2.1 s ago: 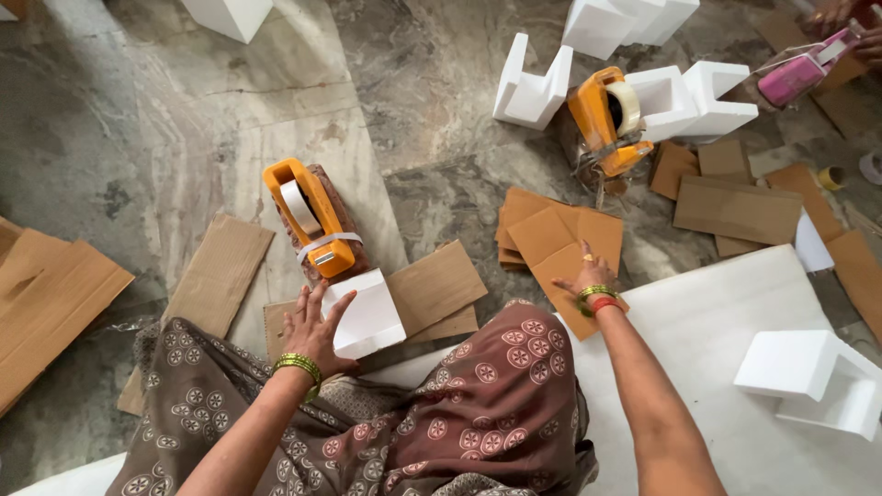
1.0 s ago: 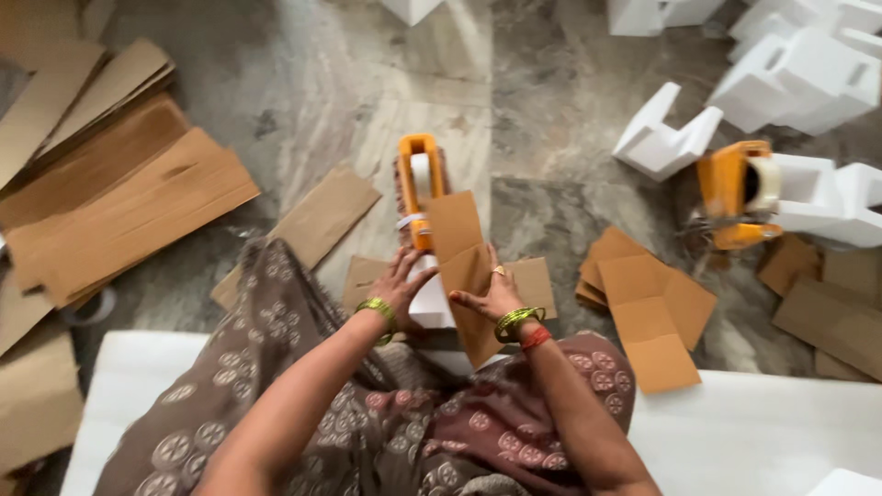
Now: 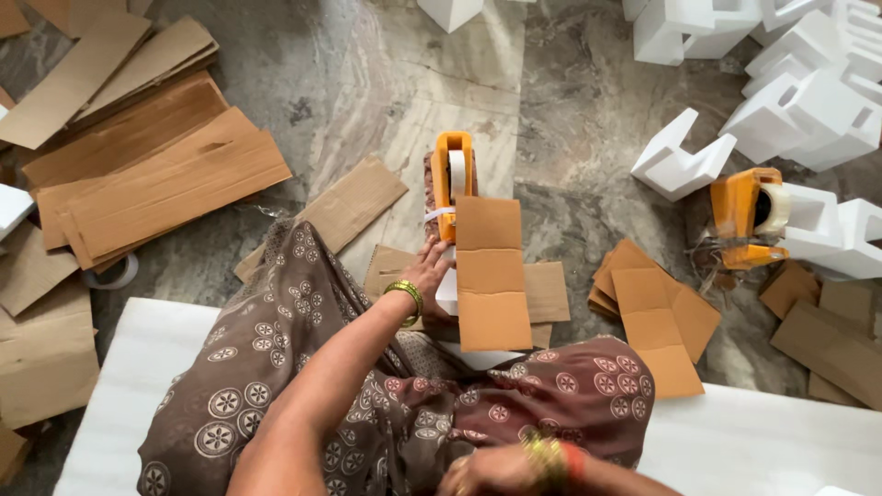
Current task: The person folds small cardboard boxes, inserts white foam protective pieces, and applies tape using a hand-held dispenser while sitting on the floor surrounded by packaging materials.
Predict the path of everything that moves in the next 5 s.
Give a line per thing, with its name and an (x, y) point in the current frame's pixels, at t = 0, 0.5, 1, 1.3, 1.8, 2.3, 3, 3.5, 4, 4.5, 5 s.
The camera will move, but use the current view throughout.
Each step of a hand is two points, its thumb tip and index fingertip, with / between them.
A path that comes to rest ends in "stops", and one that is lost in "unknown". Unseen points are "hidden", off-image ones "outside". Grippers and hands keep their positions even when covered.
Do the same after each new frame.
white U-shaped foam piece: (448, 291) (446, 285) (441, 274) (436, 279) (437, 299) (468, 291) (468, 284) (470, 285) (466, 283) (460, 283) (463, 290)
orange-brown creased cardboard strip: (492, 274) (489, 271) (478, 267) (478, 267) (472, 278) (470, 279) (469, 280) (473, 280) (467, 283) (456, 282) (456, 288)
left hand: (444, 319)/(453, 261) (449, 313)/(454, 257) (459, 303)/(447, 233) (436, 281)/(441, 230) (446, 257)/(442, 242) (452, 265)/(449, 248) (463, 252)/(452, 243) (458, 255)/(468, 237) (446, 256)/(460, 241) (445, 267)/(449, 245) (453, 269)/(462, 246)
right hand: outside (503, 273)/(508, 265) (491, 270)/(494, 266) (489, 275)/(494, 274) (478, 277)/(476, 275) (481, 280)/(479, 282) (483, 280)/(497, 279) (477, 282)/(498, 278) (490, 262)/(486, 238) (482, 261)/(481, 240) (486, 206)/(488, 211)

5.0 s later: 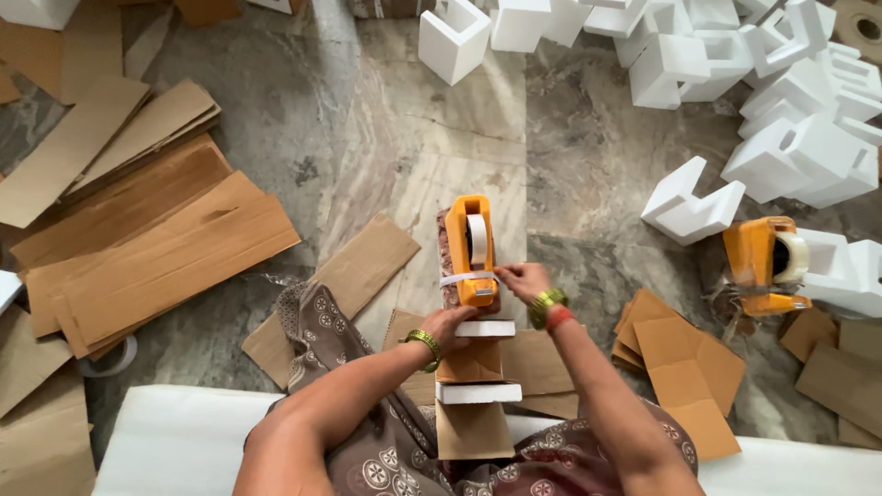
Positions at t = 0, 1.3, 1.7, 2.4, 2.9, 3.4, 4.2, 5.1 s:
right hand: (497, 270)/(498, 274) (491, 353)/(499, 340) (491, 339)/(502, 311) (489, 295)/(484, 300) (484, 303)/(486, 311) (478, 304)/(479, 303) (490, 346)/(495, 321) (473, 273)/(484, 280)

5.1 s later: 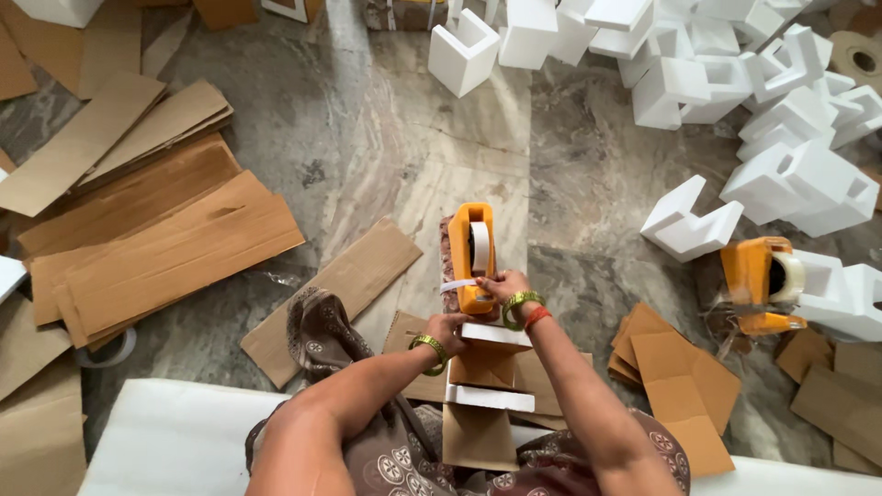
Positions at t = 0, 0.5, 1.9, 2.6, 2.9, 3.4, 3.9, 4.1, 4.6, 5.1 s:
white U-shaped foam piece: (491, 368) (490, 368) (496, 376) (485, 386) (479, 360) (487, 358) (498, 389) (507, 379) (496, 364) (495, 368)
orange-brown creased cardboard strip: (485, 365) (473, 367) (493, 373) (481, 384) (479, 375) (481, 377) (501, 376) (515, 371) (494, 368) (484, 368)
tan cardboard strip: (478, 435) (479, 435) (494, 453) (481, 449) (477, 448) (472, 446) (467, 445) (475, 427) hidden hidden
left hand: (465, 340)/(474, 320) (468, 341)/(476, 323) (477, 356)/(475, 334) (466, 327)/(476, 330) (473, 353)/(480, 324) (483, 323)/(477, 319) (468, 369)/(458, 353) (480, 353)/(465, 339) (493, 349)/(467, 318) (474, 358)/(462, 318)
right hand: (477, 280)/(488, 287) (487, 368)/(487, 373) (478, 308)/(485, 317) (478, 308)/(476, 312) (485, 311)/(492, 305) (478, 317)/(489, 312) (523, 371)/(537, 357) (530, 368)/(551, 361) (506, 367)/(534, 372) (515, 388)/(533, 397)

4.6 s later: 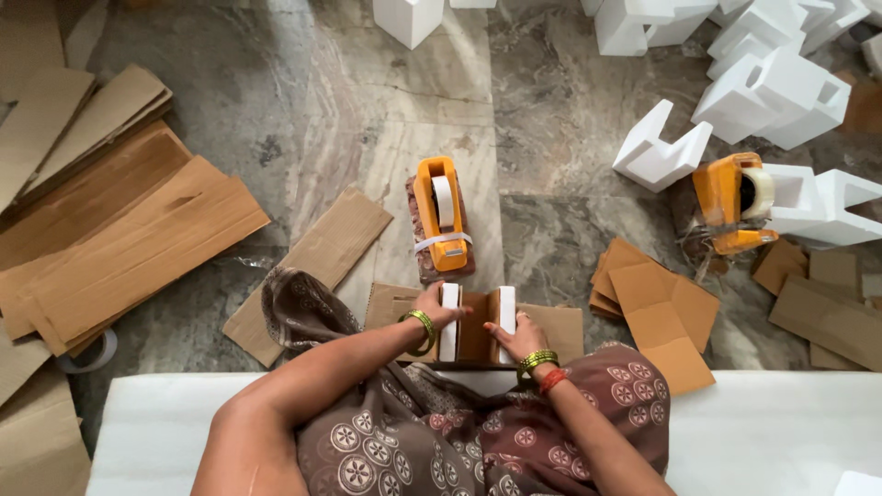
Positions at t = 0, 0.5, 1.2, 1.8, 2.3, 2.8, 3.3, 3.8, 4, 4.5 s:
white U-shaped foam piece: (477, 324) (476, 328) (459, 328) (459, 333) (459, 328) stops
orange-brown creased cardboard strip: (475, 328) (465, 329) (456, 329) stops
left hand: (472, 310)/(444, 283) (454, 321)/(439, 284) (448, 303)/(471, 286) (445, 310)/(463, 287) (446, 303)/(464, 282) (440, 300)/(457, 280) stops
right hand: (487, 325)/(515, 327) (497, 344)/(516, 350) (473, 310)/(471, 288) (473, 283)/(469, 284) (481, 305)/(479, 276) (480, 297)/(476, 278) (460, 238)/(466, 242) (479, 293)/(479, 296) (478, 316)/(478, 319) (471, 301)/(481, 290)

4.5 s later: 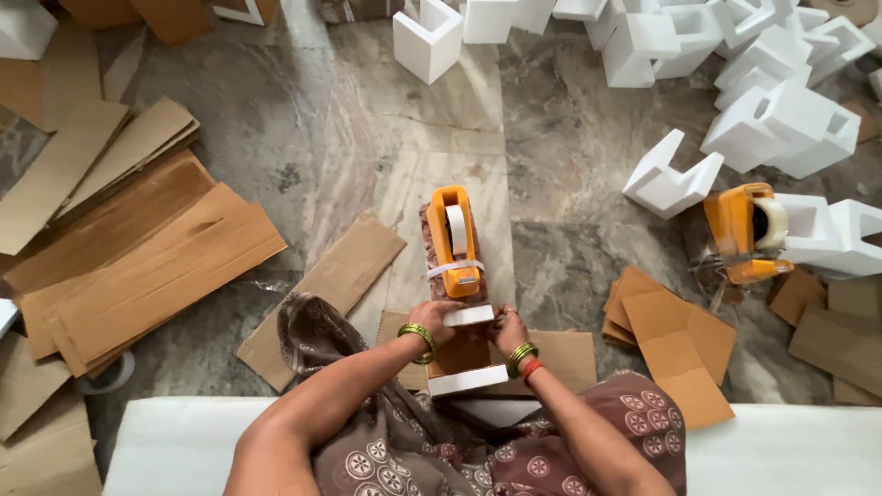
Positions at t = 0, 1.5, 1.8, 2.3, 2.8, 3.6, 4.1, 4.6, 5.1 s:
white U-shaped foam piece: (466, 350) (480, 385) (484, 382) (483, 390) (478, 341) (489, 348) stops
orange-brown creased cardboard strip: (462, 351) (476, 382) (478, 383) (484, 389) (481, 340) (488, 348) (475, 350) (481, 352) (489, 345)
left hand: (447, 326)/(463, 305) (457, 362)/(466, 342) (467, 360)/(471, 336) (460, 367)/(479, 344) (466, 318)/(473, 296) (470, 328)/(469, 306) (471, 320)/(476, 300) (478, 336)/(478, 309) (463, 334)/(472, 308)
right hand: (479, 326)/(489, 314) (465, 331)/(471, 332) (485, 335)/(482, 338) (491, 310)/(497, 308) (502, 318)/(491, 297) (461, 257)/(466, 262) (488, 341)/(487, 345) (480, 337)/(482, 330) (485, 301)/(492, 301)

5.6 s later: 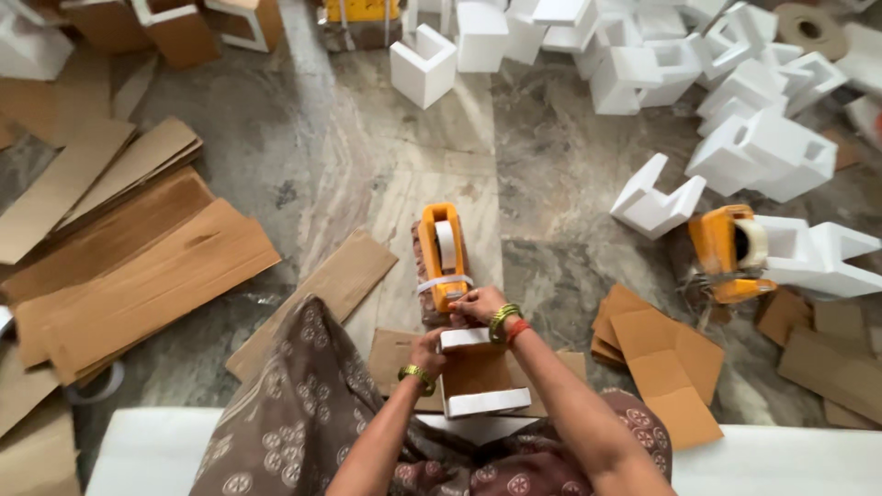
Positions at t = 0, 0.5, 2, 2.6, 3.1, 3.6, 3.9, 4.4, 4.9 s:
white U-shaped foam piece: (480, 372) (475, 378) (481, 382) (477, 345) (480, 341) (479, 351) (482, 348) (475, 347) (477, 358)
left hand: (455, 350)/(455, 334) (460, 359)/(457, 338) (451, 358)/(452, 332) (452, 336)/(452, 318) (460, 331)/(459, 308) (461, 339)/(460, 316) (459, 340)/(463, 317) (454, 340)/(457, 316) (453, 349)/(449, 327)
right hand: (452, 305)/(455, 309) (452, 301)/(455, 309) (498, 363)/(487, 338) (487, 289)/(487, 283) (465, 290)/(467, 295) (485, 362)/(486, 352) (480, 349)/(479, 338) (468, 365)/(466, 347) (456, 298)/(462, 306)

